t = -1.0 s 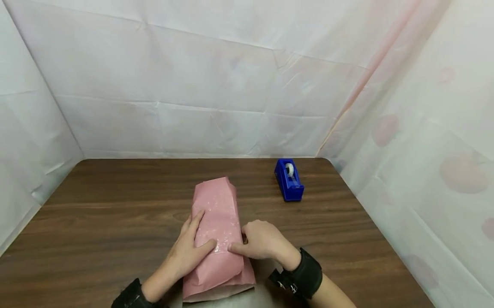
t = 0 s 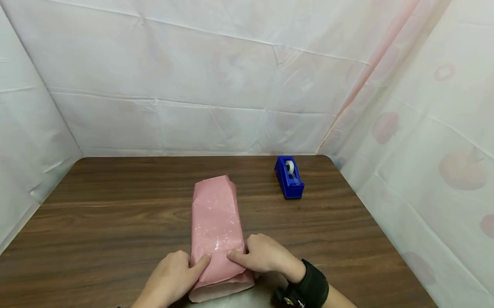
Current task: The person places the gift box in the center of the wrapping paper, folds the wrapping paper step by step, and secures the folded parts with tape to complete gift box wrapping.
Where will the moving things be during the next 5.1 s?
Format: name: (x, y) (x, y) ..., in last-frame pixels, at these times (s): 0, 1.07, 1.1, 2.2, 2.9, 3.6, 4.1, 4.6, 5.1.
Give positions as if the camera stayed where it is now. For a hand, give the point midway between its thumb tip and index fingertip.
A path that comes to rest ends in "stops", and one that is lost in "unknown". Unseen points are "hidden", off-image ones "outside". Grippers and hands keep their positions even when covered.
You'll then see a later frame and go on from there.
left hand: (199, 271) (197, 263) (197, 262) (199, 257) (192, 268) (185, 266) (190, 259) (194, 242) (195, 235)
right hand: (239, 264) (240, 256) (241, 257) (231, 233) (228, 234) stops

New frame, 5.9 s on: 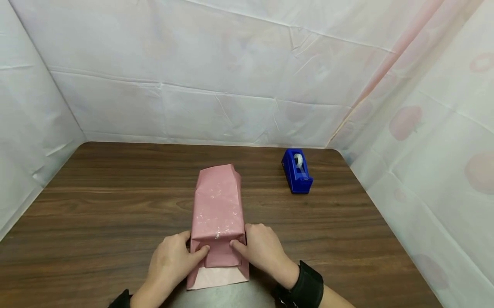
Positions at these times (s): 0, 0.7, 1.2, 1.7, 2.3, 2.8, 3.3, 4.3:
left hand: (199, 250) (198, 244) (197, 246) (193, 261) (191, 276) (195, 244) (201, 230) (203, 232)
right hand: (236, 245) (238, 248) (240, 251) (241, 254) (243, 270) (240, 241) (231, 238) (226, 233)

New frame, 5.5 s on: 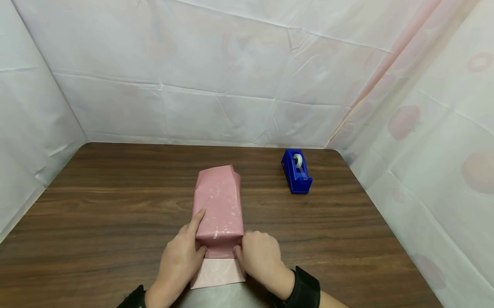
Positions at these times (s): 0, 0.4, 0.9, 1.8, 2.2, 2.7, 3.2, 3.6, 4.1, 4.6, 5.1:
left hand: (201, 231) (201, 230) (202, 231) (189, 265) (193, 257) (204, 231) (204, 228) (203, 227) (201, 227) (202, 228) (199, 225)
right hand: (242, 246) (242, 260) (241, 264) (228, 238) (227, 235) (225, 229) (227, 227) (230, 223) (230, 222) (231, 222) (240, 250)

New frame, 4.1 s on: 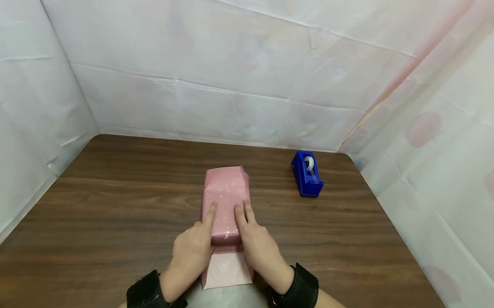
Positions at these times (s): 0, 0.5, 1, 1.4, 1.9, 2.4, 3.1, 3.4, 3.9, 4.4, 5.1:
left hand: (211, 227) (211, 228) (209, 224) (209, 227) (197, 264) (196, 277) (219, 223) (220, 225) (229, 229) (226, 229) (222, 228)
right hand: (240, 223) (241, 223) (249, 252) (251, 262) (251, 268) (251, 257) (247, 251) (239, 240) (236, 230) (240, 231) (247, 246)

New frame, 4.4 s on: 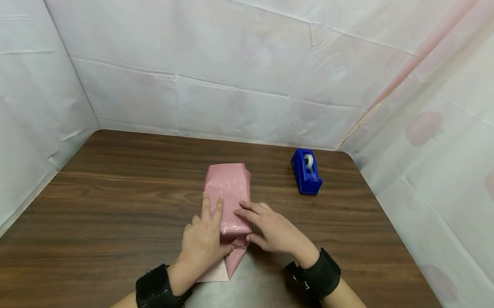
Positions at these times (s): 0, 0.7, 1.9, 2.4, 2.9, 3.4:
right hand: (239, 227) (245, 242) (222, 296) (233, 277) unknown

